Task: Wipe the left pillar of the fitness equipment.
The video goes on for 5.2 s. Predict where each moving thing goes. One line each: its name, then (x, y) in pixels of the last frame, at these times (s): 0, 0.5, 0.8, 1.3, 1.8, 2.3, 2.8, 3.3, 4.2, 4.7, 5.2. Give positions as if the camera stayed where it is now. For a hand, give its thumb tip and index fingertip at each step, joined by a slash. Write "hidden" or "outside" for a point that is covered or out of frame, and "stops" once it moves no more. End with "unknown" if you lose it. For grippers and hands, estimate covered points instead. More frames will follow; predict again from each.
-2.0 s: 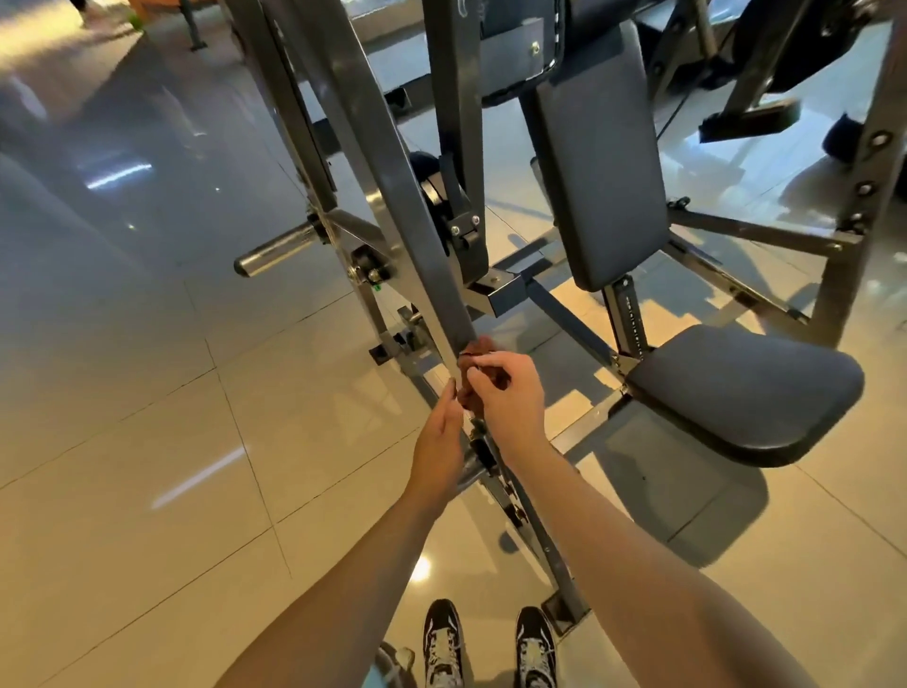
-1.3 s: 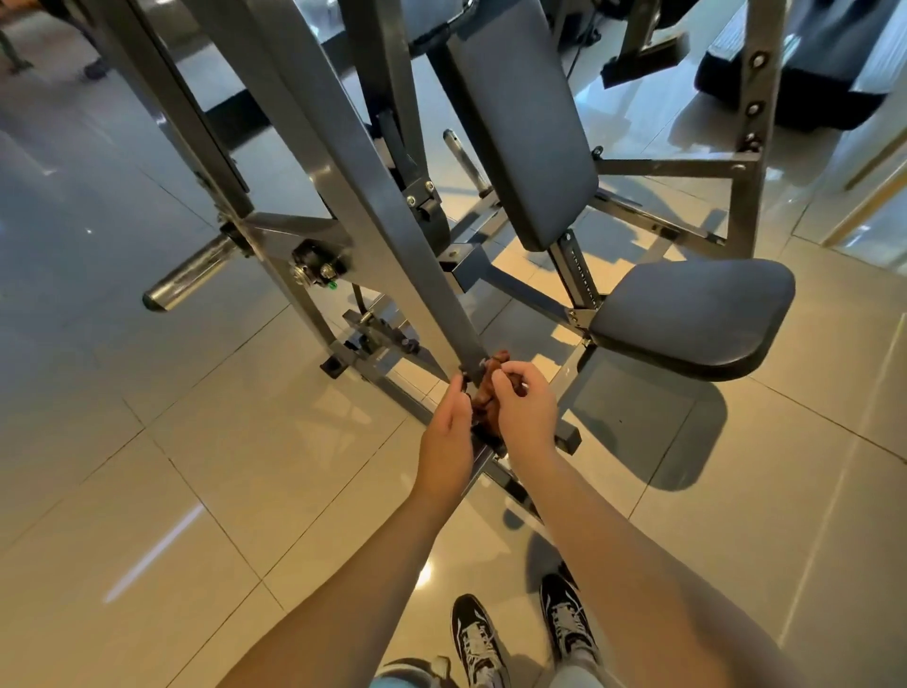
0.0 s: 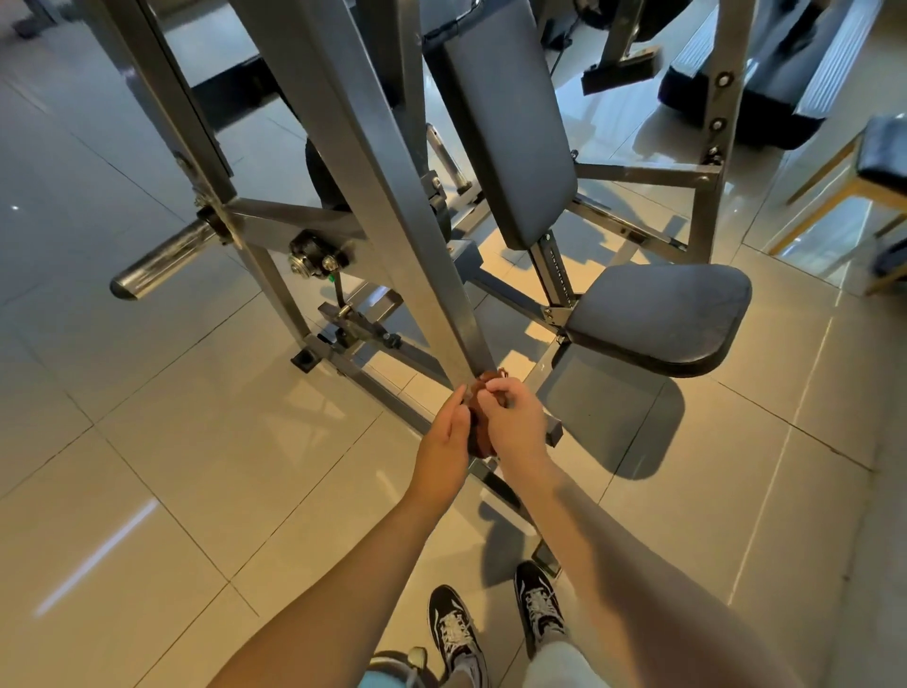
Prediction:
brown cleaning cloth: (483, 409) (437, 368) (460, 395) (458, 383) (473, 380) (489, 390) (486, 378) (512, 365) (479, 315) (455, 186) (456, 252)
left hand: (469, 399)/(472, 382) (436, 371)/(426, 343) (468, 405)/(462, 380) (459, 387)/(459, 364) (476, 390)/(461, 364) (497, 381)/(463, 369) (484, 365)/(452, 359) (493, 367)/(482, 347) (464, 340)/(458, 315) (465, 266)/(445, 242) (464, 292)/(450, 269)
right hand: (487, 388)/(481, 383) (489, 361)/(482, 352) (489, 377)/(482, 362) (495, 375)/(489, 360) (513, 386)/(497, 377) (528, 396)/(510, 395) (531, 388)/(514, 387) (506, 368)/(506, 346) (468, 307)/(466, 298) (459, 161)/(454, 148) (456, 238)/(452, 223)

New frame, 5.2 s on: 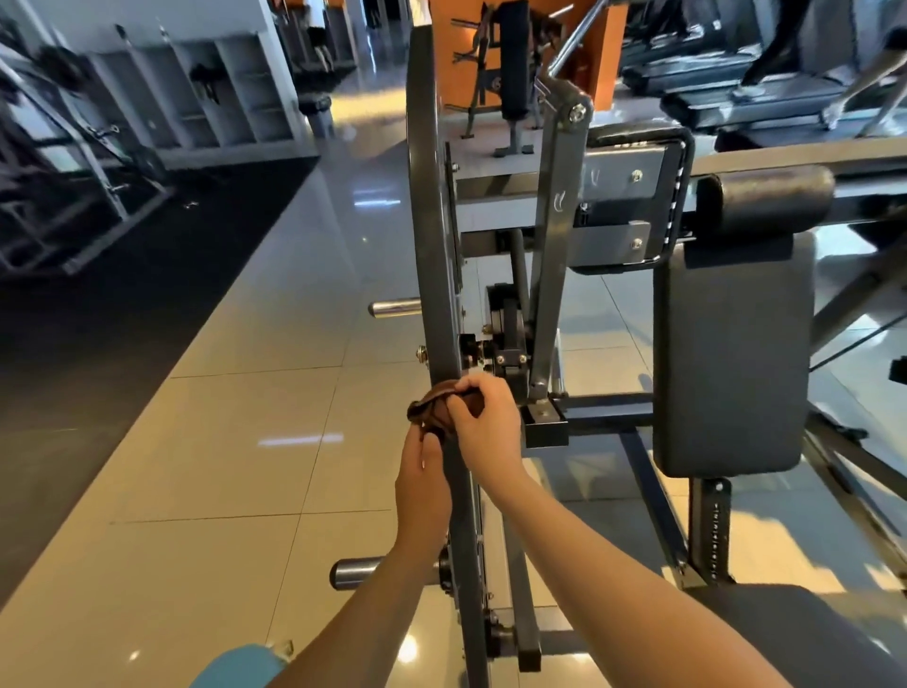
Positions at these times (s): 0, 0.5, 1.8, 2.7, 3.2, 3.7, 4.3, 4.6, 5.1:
brown cleaning cloth: (445, 406) (488, 505) (463, 628) (439, 610) (445, 607) (451, 564) (455, 564) (453, 578) (455, 602)
left hand: (430, 433)/(439, 414) (459, 514)/(452, 488) (459, 650)/(453, 625) (426, 625)/(437, 601) (419, 624)/(430, 604) (429, 588)/(442, 563) (430, 586)/(445, 567) (426, 598)/(440, 582) (429, 619)/(439, 594)
right hand: (455, 398)/(456, 387) (494, 499)/(494, 491) (463, 632)/(458, 618) (446, 618)/(447, 611) (445, 609)/(448, 597) (457, 565)/(461, 553) (470, 558)/(470, 555) (463, 577)/(457, 575) (470, 602)/(464, 595)

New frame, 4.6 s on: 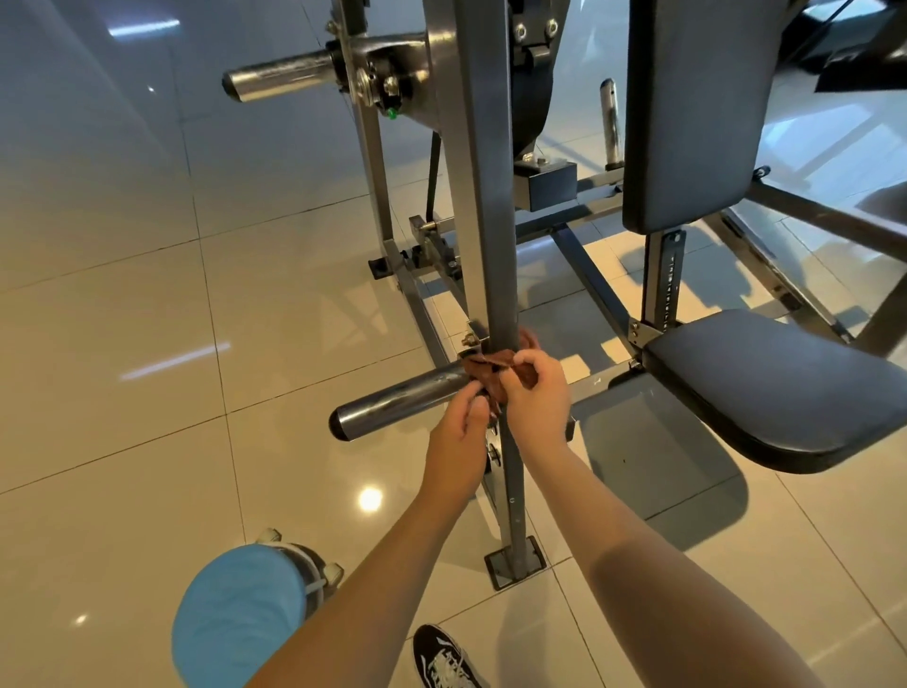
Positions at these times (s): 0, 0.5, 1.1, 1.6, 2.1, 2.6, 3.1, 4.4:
brown cleaning cloth: (497, 370) (501, 396) (512, 440) (517, 458) (509, 463) (512, 455) (511, 441) (428, 381)
left hand: (480, 398)/(484, 379) (482, 421)/(477, 397) (490, 442)/(504, 427) (492, 454)/(498, 430) (486, 472)/(491, 449) (492, 463)/(498, 437) (488, 462)/(490, 431) (366, 428)/(367, 402)
right hand: (508, 365)/(503, 364) (517, 391)/(512, 385) (517, 436)/(514, 429) (518, 450)/(516, 446) (514, 456)/(512, 446) (514, 446)/(512, 439) (514, 434)/(515, 424) (416, 392)/(415, 366)

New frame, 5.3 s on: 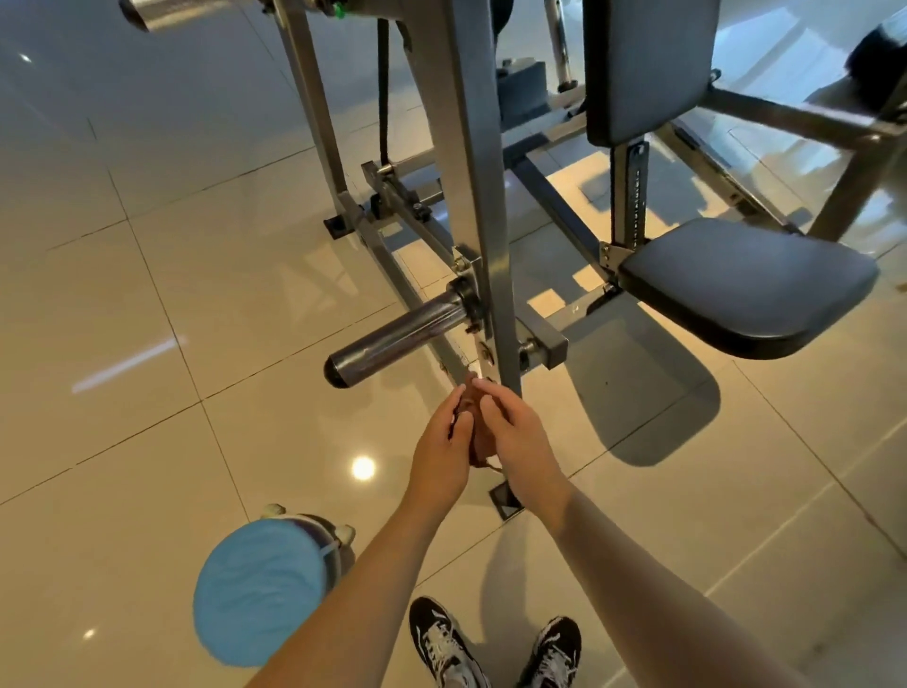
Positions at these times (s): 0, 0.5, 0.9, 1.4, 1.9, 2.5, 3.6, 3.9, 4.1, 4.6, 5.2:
brown cleaning cloth: (478, 421) (536, 411) (526, 441) (525, 441) (518, 443) (513, 442) (520, 474) (499, 477) (483, 449) (498, 444) (503, 446)
left hand: (467, 411)/(474, 385) (497, 429)/(494, 411) (507, 447)/(503, 426) (504, 450)/(507, 433) (501, 462)/(514, 454) (498, 454)/(511, 452) (511, 468)/(510, 449) (498, 468)/(496, 452) (481, 447)/(479, 432) (502, 445)/(492, 424) (504, 448)/(497, 426)
right hand: (487, 399)/(473, 380) (535, 403)/(540, 394) (523, 431)/(526, 425) (521, 433)/(522, 427) (514, 435)/(516, 430) (515, 432)/(516, 429) (524, 462)/(522, 458) (507, 465)/(493, 464) (521, 447)/(519, 432) stops

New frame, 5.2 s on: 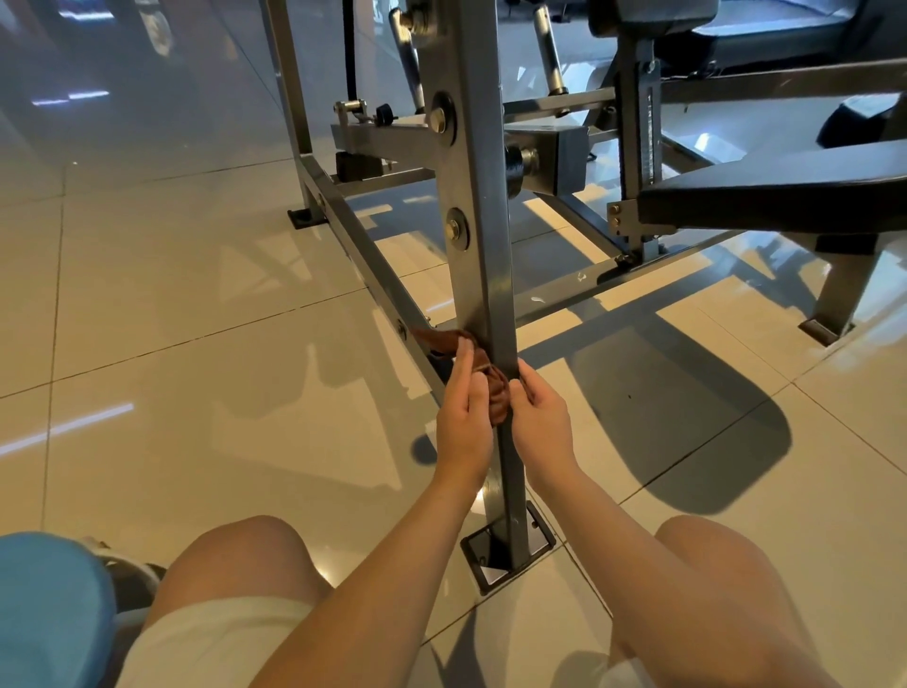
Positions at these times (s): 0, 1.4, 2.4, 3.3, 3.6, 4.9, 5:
brown cleaning cloth: (478, 372) (489, 479) (497, 499) (498, 500) (497, 504) (473, 442) (482, 455)
left hand: (480, 370)/(469, 338) (485, 473)/(487, 451) (489, 489)/(498, 470) (492, 489)/(497, 467) (493, 503)/(498, 480) (480, 444)/(468, 421) (484, 446)/(482, 426)
right hand: (517, 379)/(502, 359) (522, 431)/(505, 421) (522, 462)/(508, 445) (522, 468)/(509, 450) (523, 476)/(508, 457) (516, 447)/(502, 430) (518, 445)/(509, 432)

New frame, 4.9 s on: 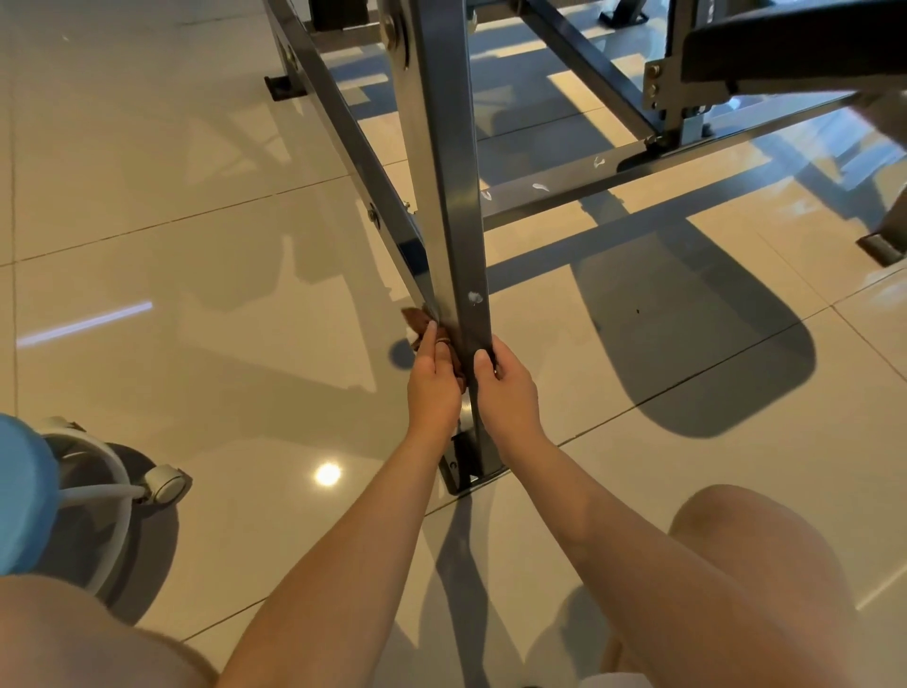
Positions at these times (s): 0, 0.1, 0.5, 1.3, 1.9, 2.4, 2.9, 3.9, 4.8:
brown cleaning cloth: (438, 343) (446, 358) (478, 326) (469, 294) (474, 349) (467, 344) (473, 327) (479, 343) (482, 447)
left hand: (444, 345)/(436, 320) (447, 348)/(449, 326) (469, 318)/(477, 295) (431, 310)/(462, 315) (434, 330)/(452, 310) (425, 324)/(447, 307) (426, 325)/(450, 306) (441, 371)/(466, 357) (462, 429)/(476, 416)
right hand: (483, 350)/(470, 331) (484, 348)/(477, 334) (488, 334)/(489, 309) (471, 270)/(475, 261) (501, 343)/(494, 338) (489, 328)/(484, 317) (471, 321)/(484, 302) (475, 350)/(492, 328) (497, 439)/(497, 431)

